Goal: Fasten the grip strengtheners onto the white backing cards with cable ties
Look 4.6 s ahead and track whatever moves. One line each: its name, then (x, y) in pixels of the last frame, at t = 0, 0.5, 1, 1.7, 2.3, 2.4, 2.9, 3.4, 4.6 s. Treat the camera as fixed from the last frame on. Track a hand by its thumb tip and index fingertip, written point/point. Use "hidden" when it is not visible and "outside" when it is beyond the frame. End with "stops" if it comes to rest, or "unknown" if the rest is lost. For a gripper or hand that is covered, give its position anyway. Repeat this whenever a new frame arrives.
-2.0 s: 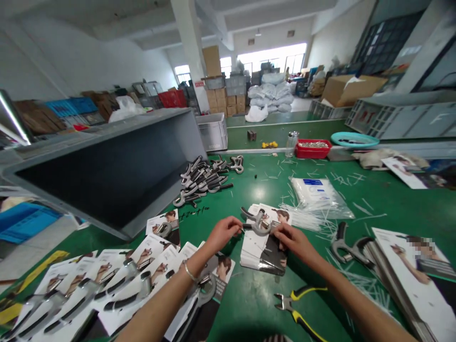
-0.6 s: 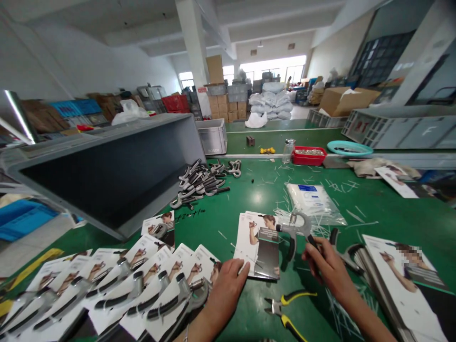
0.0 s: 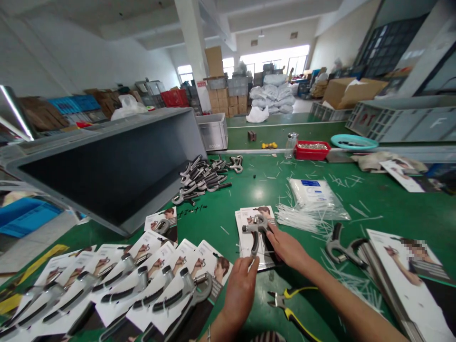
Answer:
left hand: (253, 271)/(261, 258) (248, 255)/(252, 254) (262, 226)/(265, 224) (260, 225)/(264, 225) (260, 227)/(263, 227) (261, 227)/(264, 227) (262, 226)/(262, 228) (263, 256)/(268, 259) (251, 250)/(252, 247)
right hand: (268, 230)/(265, 223) (272, 248)/(269, 241) (264, 238)/(262, 238) (265, 236)/(264, 239) (264, 235)/(263, 240) (263, 235)/(263, 240) (266, 230)/(263, 229) (266, 230)/(264, 230) (259, 247)/(258, 249)

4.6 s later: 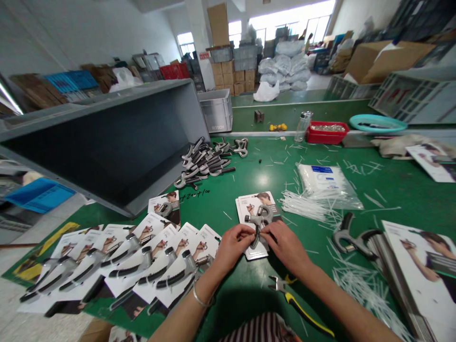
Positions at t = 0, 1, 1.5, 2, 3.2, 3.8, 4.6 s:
yellow-handled cutting pliers: (287, 288) (287, 288) (287, 288) (287, 288) (291, 287) (294, 249) (280, 244)
left hand: (254, 237)/(255, 234) (254, 237)/(258, 240) (260, 243)/(261, 242) (253, 245)/(250, 240) (239, 220)/(239, 222) (257, 230)/(250, 220) (250, 227)/(246, 219)
right hand: (262, 235)/(261, 237) (258, 236)/(260, 241) (259, 240)/(259, 240) (258, 235)/(259, 231) (302, 309)/(291, 288) (308, 267)/(288, 240) (291, 248)/(279, 235)

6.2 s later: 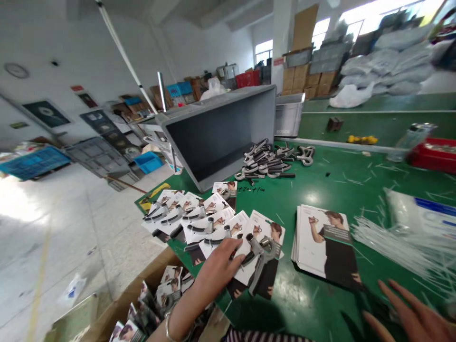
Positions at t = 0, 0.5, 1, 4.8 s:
gray and black grip strengthener: (261, 253) (258, 253) (228, 245) hidden
white printed backing card: (259, 255) (254, 252) (225, 241) hidden
carded grip strengthener: (231, 239) (231, 239) (220, 248) hidden

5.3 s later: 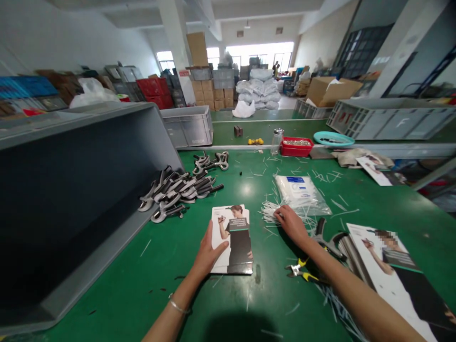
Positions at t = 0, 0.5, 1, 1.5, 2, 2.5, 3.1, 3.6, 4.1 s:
stack of printed backing cards: (232, 239) (235, 235) (229, 219) stops
white printed backing card: (232, 239) (235, 235) (231, 235) (231, 235) (223, 234) (209, 238) (208, 247) (209, 245) (212, 245)
white cable tie: hidden (280, 196) (246, 290) (235, 285) (249, 255) (231, 248) (229, 225) (230, 232) (228, 236)
left hand: (225, 241)/(211, 221) (228, 245)/(219, 227) (230, 258)/(233, 263) (231, 255)/(231, 256) (209, 245)/(207, 236) (196, 250)/(195, 239) (195, 250)/(194, 237) (209, 241)/(209, 240) (208, 243)/(206, 239)
right hand: (275, 214)/(274, 217) (284, 198)/(284, 202) (241, 282)/(239, 283) (239, 287)/(241, 294) (249, 256)/(251, 265) (234, 256)/(236, 263) (225, 229)/(229, 231) (225, 233)/(224, 233) (220, 237)/(216, 236)

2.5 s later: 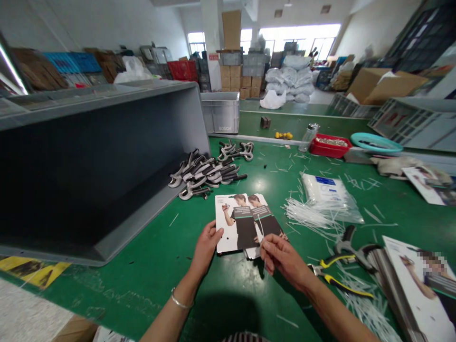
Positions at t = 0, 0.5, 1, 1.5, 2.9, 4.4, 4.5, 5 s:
white printed backing card: (237, 223) (237, 230) (237, 229) (240, 230) (238, 233) (245, 237) (245, 242) (247, 248)
white cable tie: (261, 236) (260, 214) (260, 221) (257, 225) (239, 231) hidden hidden hidden
white cable tie: hidden hidden hidden hidden hidden (320, 213) (319, 214) (293, 222)
left hand: (225, 231)/(221, 221) (225, 231)/(222, 220) (236, 225)/(235, 225) (236, 227)/(233, 223) (230, 233)/(227, 228) (221, 225)/(218, 219) (223, 227)/(220, 222) (225, 224)/(224, 223)
right hand: (265, 243)/(264, 251) (257, 217)/(258, 220) (255, 221)/(252, 221) (250, 224)/(245, 222) (240, 233)/(236, 231) (323, 212)/(320, 216) (323, 213)/(320, 217) (300, 213)/(296, 215)

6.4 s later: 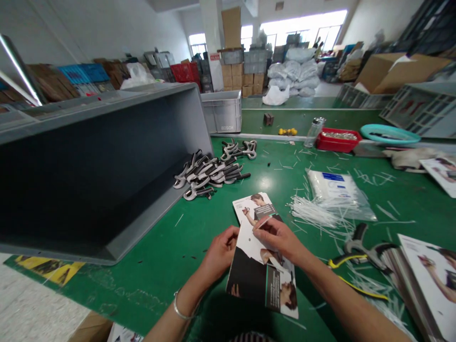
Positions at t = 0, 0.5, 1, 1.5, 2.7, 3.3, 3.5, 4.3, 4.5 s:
white printed backing card: (264, 268) (256, 276) (256, 280) (263, 272) (258, 228) (262, 226) stops
white cable tie: (252, 225) (246, 234) (248, 240) (246, 235) (226, 227) (243, 241) stops
gray and black grip strengthener: hidden hidden hidden hidden (230, 174) (262, 172) (264, 194) (258, 221) (258, 222)
left hand: (245, 245)/(245, 242) (234, 251)/(240, 254) (242, 258)/(246, 264) (241, 253)/(247, 260) (241, 237)/(237, 237) (237, 249)/(233, 237) (226, 222)/(225, 213) (245, 210)/(249, 208) (256, 214)/(259, 211)
right hand: (257, 232)/(257, 232) (249, 238)/(251, 238) (250, 242)/(250, 242) (248, 236)/(250, 236) (245, 181)/(237, 177) (270, 176)/(271, 176) (282, 198)/(281, 205) (272, 233)/(267, 229) (268, 229)/(266, 233)

